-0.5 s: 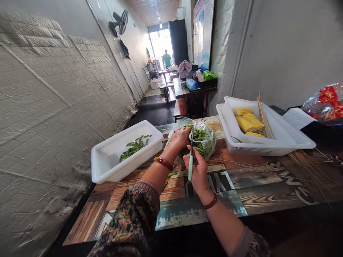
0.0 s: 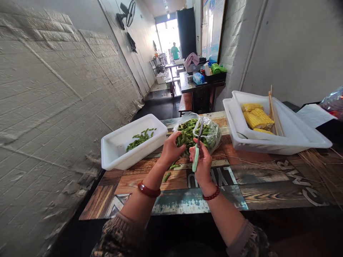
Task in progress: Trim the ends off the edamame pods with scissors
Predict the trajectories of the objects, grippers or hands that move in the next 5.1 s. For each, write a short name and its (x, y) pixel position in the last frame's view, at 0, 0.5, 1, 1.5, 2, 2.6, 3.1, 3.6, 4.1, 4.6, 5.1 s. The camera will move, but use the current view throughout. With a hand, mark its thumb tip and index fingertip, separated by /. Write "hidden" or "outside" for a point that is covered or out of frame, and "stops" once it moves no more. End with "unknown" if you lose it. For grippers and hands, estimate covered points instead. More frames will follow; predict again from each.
scissors with mint green handle: hidden (190, 149) (177, 158) (184, 153) (189, 169) (184, 180) (176, 183) (170, 187) (171, 187) (170, 188) (172, 185)
large handful of edamame pods: (182, 141) (171, 163) (168, 169) stops
left hand: (182, 145)/(184, 135) (171, 167)/(170, 158) (158, 177)/(157, 166) (170, 176)/(171, 165) (167, 173)/(170, 172) (159, 176)/(160, 172) (153, 185)/(155, 180) (156, 185)/(159, 182) (156, 186)/(159, 182) stops

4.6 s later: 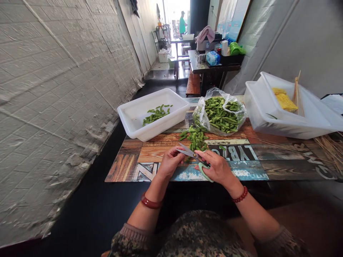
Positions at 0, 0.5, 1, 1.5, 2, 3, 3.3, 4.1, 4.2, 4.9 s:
scissors with mint green handle: (196, 156) (199, 154) (196, 156) (196, 156) (196, 157) (197, 154) (203, 148) (197, 155) stops
right hand: (197, 166)/(194, 151) (200, 162)/(198, 149) (197, 166)/(195, 151) (197, 165)/(195, 151) (197, 165)/(195, 151) (198, 164)/(197, 150) (203, 157)/(202, 146) (198, 165)/(196, 150) stops

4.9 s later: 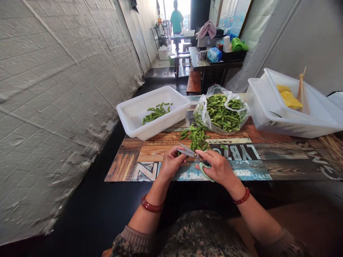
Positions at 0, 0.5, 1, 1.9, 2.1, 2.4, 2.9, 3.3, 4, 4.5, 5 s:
scissors with mint green handle: (197, 156) (197, 156) (199, 154) (198, 155) (198, 155) (197, 156) (208, 144) (206, 146) (200, 151) stops
left hand: (189, 153)/(186, 153) (187, 154)/(185, 152) (187, 152)/(185, 152) (185, 151)/(182, 149) (185, 151)/(183, 150) (184, 151)/(182, 149) (181, 144)/(180, 144) (191, 148)/(193, 146) (188, 145)/(187, 144) stops
right hand: (198, 166)/(196, 151) (198, 165)/(196, 151) (199, 163)/(198, 149) (198, 165)/(196, 150) (198, 165)/(196, 151) (198, 165)/(196, 152) (206, 153)/(207, 143) (206, 154)/(206, 143) (200, 161)/(200, 147) stops

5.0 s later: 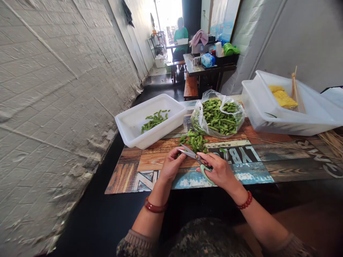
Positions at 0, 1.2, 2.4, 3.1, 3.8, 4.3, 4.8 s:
scissors with mint green handle: (198, 158) (198, 157) (198, 158) (199, 157) (210, 133) (207, 130) (205, 129)
small bunch of edamame pods: hidden hidden hidden hidden hidden (190, 137) (183, 128)
left hand: (187, 154)/(186, 151) (181, 150)/(181, 148) (188, 153)/(187, 153) (186, 152)/(186, 152) (187, 141)/(187, 140) (198, 137)/(195, 139) (189, 125)/(190, 127)
right hand: (199, 168)/(197, 154) (199, 167)/(198, 152) (199, 168)/(197, 154) (201, 165)/(200, 152) (205, 139)/(204, 126) (200, 135)/(198, 125) (200, 135)/(198, 122)

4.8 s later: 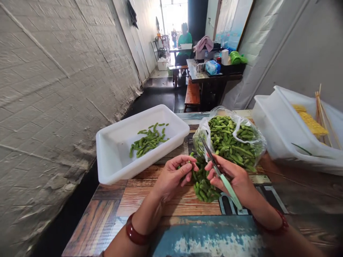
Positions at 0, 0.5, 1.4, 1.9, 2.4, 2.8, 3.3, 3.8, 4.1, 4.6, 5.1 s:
scissors with mint green handle: (217, 170) (206, 174) (204, 175) (205, 176) (209, 170) (205, 172) (204, 174) (208, 175) (204, 174) (203, 173) (206, 170)
small bunch of edamame pods: (185, 166) (181, 168) (179, 173) (179, 173) (185, 165) (183, 168) (182, 169) (187, 169) (185, 168) (186, 171) (190, 169)
left hand: (194, 164)/(196, 163) (195, 169)/(194, 164) (196, 175)/(197, 174) (196, 175)/(197, 174) (185, 160)/(181, 162) (189, 165)/(189, 163) (192, 169)/(189, 168) (192, 168)/(189, 169) (189, 166)/(187, 167) (193, 168)/(190, 169) (193, 167)/(191, 168)
right hand: (210, 178)/(206, 157) (204, 185)/(200, 164) (203, 187)/(199, 167) (204, 187)/(198, 167) (203, 183)/(202, 165) (202, 186)/(199, 166) (202, 186)/(199, 167) (201, 185)/(199, 168) (201, 188)/(199, 167) (201, 187)/(198, 165) (201, 183)/(200, 164)

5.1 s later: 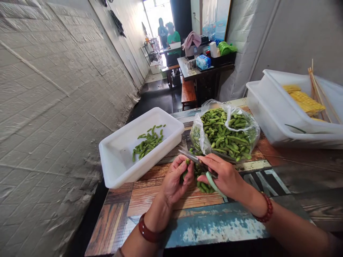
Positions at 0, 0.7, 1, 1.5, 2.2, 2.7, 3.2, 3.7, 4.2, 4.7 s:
scissors with mint green handle: (202, 163) (212, 159) (211, 159) (206, 164) (203, 166) (202, 167) (202, 166) (202, 167) (202, 166) (203, 163)
small bunch of edamame pods: (185, 165) (186, 166) (185, 166) (184, 164) (178, 166) (178, 165) (176, 167) (176, 168) (177, 167) (176, 163)
left hand: (188, 162)/(187, 164) (194, 166)/(196, 164) (208, 179)/(205, 178) (193, 166)/(192, 164) (188, 165)/(190, 164) (189, 165)/(192, 165) (188, 164)/(190, 164) (188, 166)/(192, 164) (188, 165)/(189, 165) (179, 158)/(177, 156)
right hand: (199, 176)/(196, 158) (204, 167)/(202, 152) (204, 167)/(202, 151) (201, 176)/(198, 160) (201, 179)/(195, 160) (201, 179)/(195, 161) (202, 178)/(195, 159) (203, 177)/(195, 160) stops

